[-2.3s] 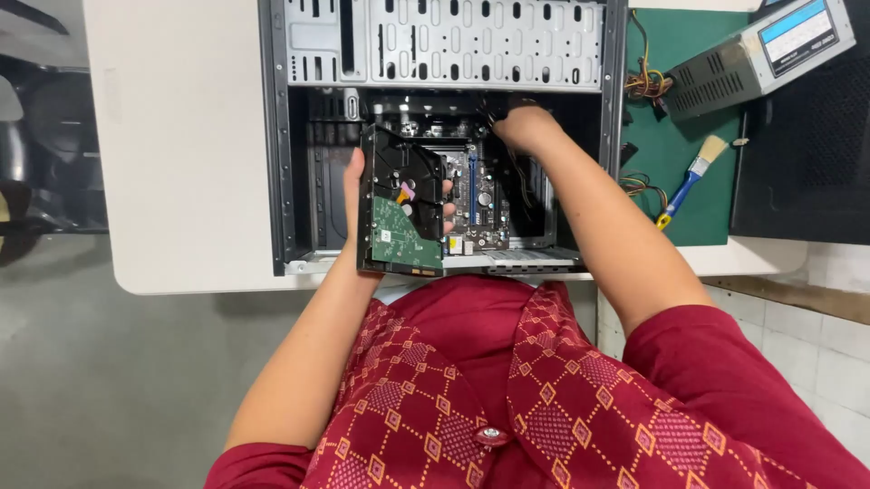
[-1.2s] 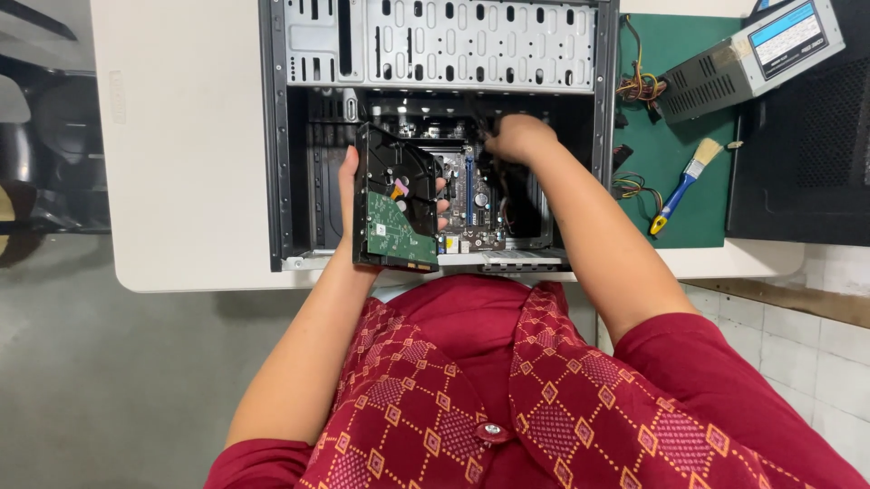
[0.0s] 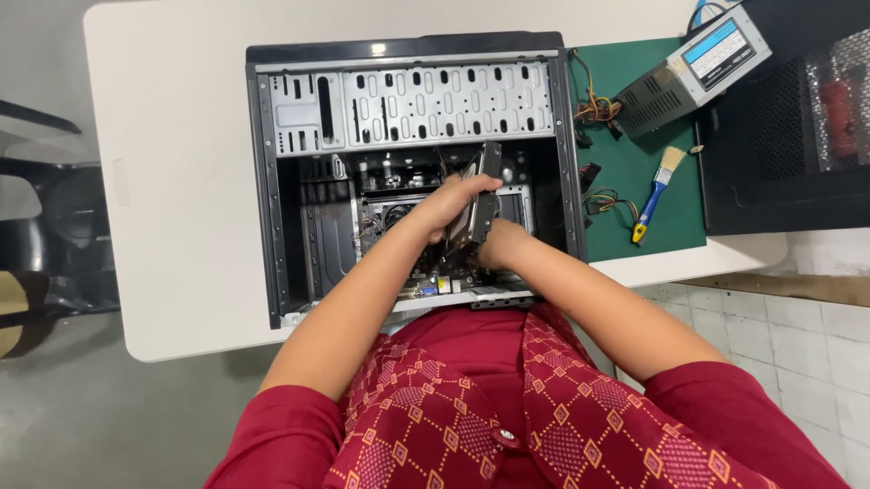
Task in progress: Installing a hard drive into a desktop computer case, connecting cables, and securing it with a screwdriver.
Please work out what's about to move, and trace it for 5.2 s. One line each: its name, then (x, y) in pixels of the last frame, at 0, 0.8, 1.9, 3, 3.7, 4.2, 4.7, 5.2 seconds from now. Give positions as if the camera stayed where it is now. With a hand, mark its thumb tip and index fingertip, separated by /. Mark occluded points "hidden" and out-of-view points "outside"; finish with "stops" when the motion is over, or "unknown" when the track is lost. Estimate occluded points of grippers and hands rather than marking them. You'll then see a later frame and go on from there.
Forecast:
hard drive: (474, 206) (468, 193) (469, 167) (469, 160) (468, 156) hidden hidden hidden
bunch of thin colored case wires: hidden (471, 245) (471, 245) (472, 217) (468, 223) stops
left hand: (503, 183)/(471, 184) (477, 151)/(474, 158) (487, 149)/(456, 157) (485, 157)/(457, 167) (485, 154)/(458, 171) (487, 151)/(456, 168) (490, 142)/(459, 154) (489, 148)/(456, 149)
right hand: (466, 249)/(482, 243) (464, 235)/(479, 225) (471, 197)/(480, 186) (495, 185)/(478, 181) (480, 184)/(471, 179) (466, 188)/(472, 188) (466, 194)/(465, 187) (471, 180)/(471, 174)

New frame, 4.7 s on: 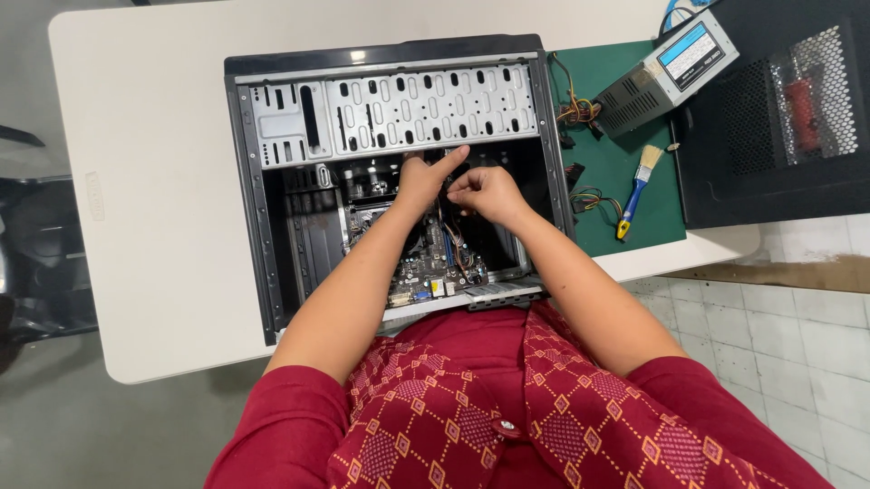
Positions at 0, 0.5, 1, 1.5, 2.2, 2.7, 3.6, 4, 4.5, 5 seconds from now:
left hand: (475, 146)/(444, 158) (473, 152)/(440, 153) (479, 146)/(437, 142) (473, 147)/(435, 141) (462, 149)/(446, 134) (462, 150)/(442, 135) (462, 151)/(434, 144) (467, 156)/(434, 159) (464, 158)/(432, 168) (468, 152)/(437, 169)
right hand: (451, 198)/(451, 191) (456, 183)/(455, 178) (477, 130)/(471, 121) (455, 132)/(450, 119) (451, 135)/(453, 125) (454, 130)/(460, 127) (491, 140)/(495, 136) (478, 187)/(475, 182) (450, 196)/(452, 193) (443, 192)/(452, 186)

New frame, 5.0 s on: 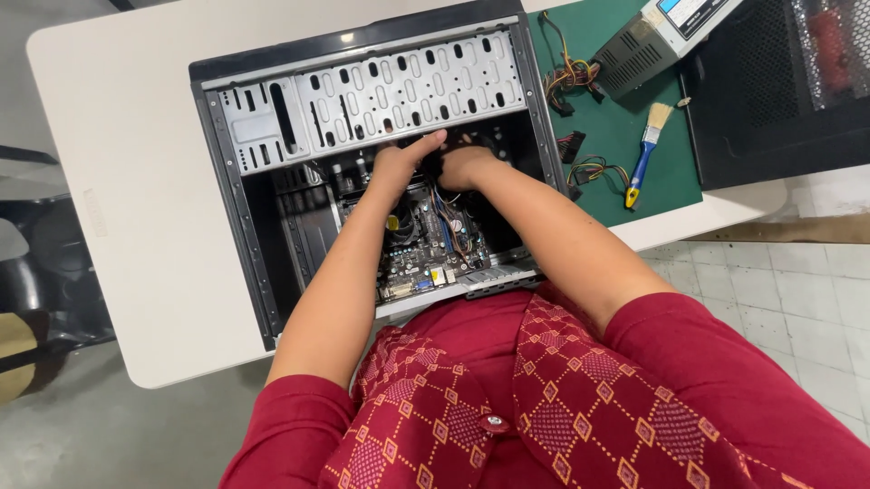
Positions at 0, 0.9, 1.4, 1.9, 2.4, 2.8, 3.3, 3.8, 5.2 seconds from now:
left hand: (450, 134)/(423, 153) (450, 136)/(426, 157) (452, 133)/(426, 151) (456, 126)/(422, 143) (449, 132)/(404, 135) (455, 129)/(410, 135) (462, 122)/(429, 136) (452, 134)/(421, 147) (459, 157)/(430, 155)
right hand: (434, 176)/(444, 169) (438, 170)/(441, 157) (483, 166)/(471, 164) (600, 183)/(626, 158) (598, 179)/(615, 156) (477, 172)/(471, 172) (443, 165)/(450, 159) (432, 147)/(442, 142) (457, 168)/(459, 164)

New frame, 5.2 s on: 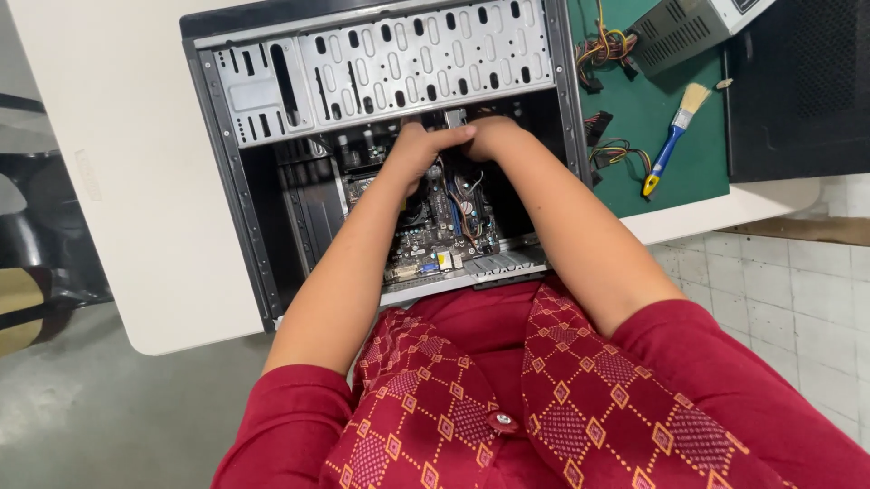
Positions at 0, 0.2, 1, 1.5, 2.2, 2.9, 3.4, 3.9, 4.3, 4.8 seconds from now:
hard drive: (457, 126) (463, 132) (467, 145) (496, 157) (596, 179) (695, 161) (668, 156) stops
bunch of thin colored case wires: (462, 204) (462, 204) (462, 204) (462, 204) (463, 191) (450, 181) (459, 194) (435, 195) (458, 194) (457, 198)
left hand: (472, 135)/(441, 130) (482, 131)/(436, 120) (491, 142)/(454, 137) (536, 183)/(494, 172) (441, 183)/(458, 146) (412, 174)/(431, 143) (428, 178)/(444, 174) (422, 188)/(422, 177) (450, 189)/(455, 182) (449, 176)/(450, 175)
right hand: (469, 144)/(471, 139) (482, 136)/(481, 131) (472, 190)/(492, 183) (512, 214)/(528, 205) (677, 183)/(670, 200) (722, 194)/(703, 195) (684, 184)/(658, 216) (518, 258)/(533, 233) (518, 253)/(527, 239) (496, 290)/(513, 269)

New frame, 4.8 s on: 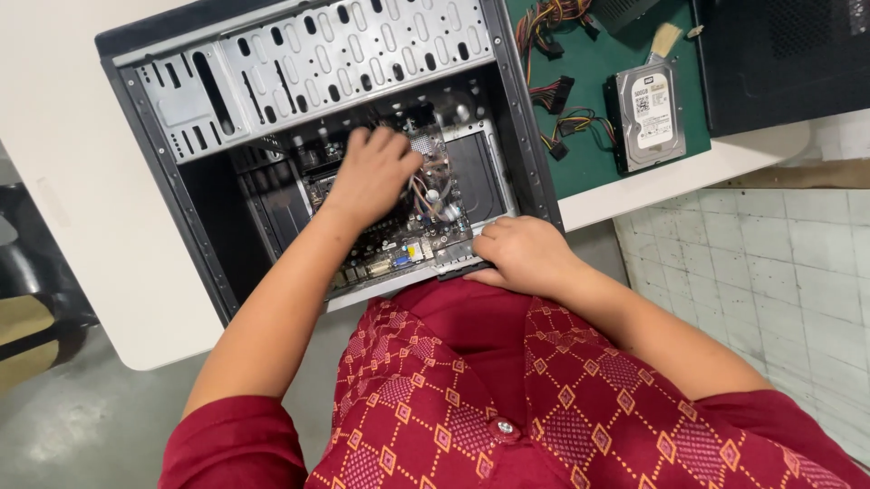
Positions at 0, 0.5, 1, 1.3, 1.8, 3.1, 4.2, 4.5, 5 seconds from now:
open desktop computer case: (333, 132) (333, 124) (329, 118) (329, 111) (329, 123) (336, 130) stops
bunch of thin colored case wires: (421, 187) (396, 199) (377, 192) (381, 190) (388, 200) (426, 177) (431, 184) (429, 181) (426, 176)
left hand: (410, 165)/(411, 164) (380, 195)/(391, 188) (352, 191)/(375, 181) (361, 193)/(375, 181) (376, 190)/(383, 181) (398, 184)/(406, 176) stops
right hand: (469, 279)/(485, 255) (448, 294)/(478, 269) (434, 292)/(484, 259) (431, 290)/(488, 262) (443, 287)/(485, 262) (394, 104)/(404, 83) (432, 114)/(436, 102) (427, 113)/(437, 99) (412, 110)/(427, 100)

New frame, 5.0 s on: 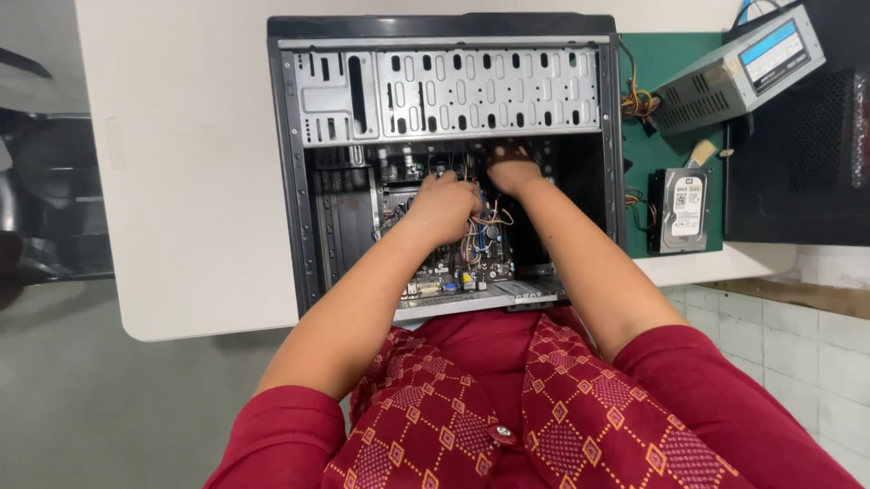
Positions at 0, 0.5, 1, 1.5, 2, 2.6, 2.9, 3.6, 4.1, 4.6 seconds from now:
bunch of thin colored case wires: (485, 221) (483, 225) (482, 227) (483, 226) (484, 228) (488, 224) (481, 227) (481, 224) (516, 218) (516, 218)
left hand: (463, 227)/(473, 219) (462, 224)/(473, 220) (463, 224)/(473, 221) (463, 226)/(473, 222) (461, 226)/(473, 223) (465, 228)/(476, 221) (465, 229)/(470, 220) (467, 241)/(471, 232) (695, 264)/(703, 253) (667, 239)/(634, 228)
right hand: (486, 162)/(496, 156) (491, 163)/(495, 159) (493, 157)/(499, 151) (501, 150)/(509, 149) (532, 147)/(527, 143) (560, 216)/(545, 184) (714, 214)/(699, 187) (673, 241)/(701, 234) (676, 238)/(700, 236) (681, 228)/(691, 249)

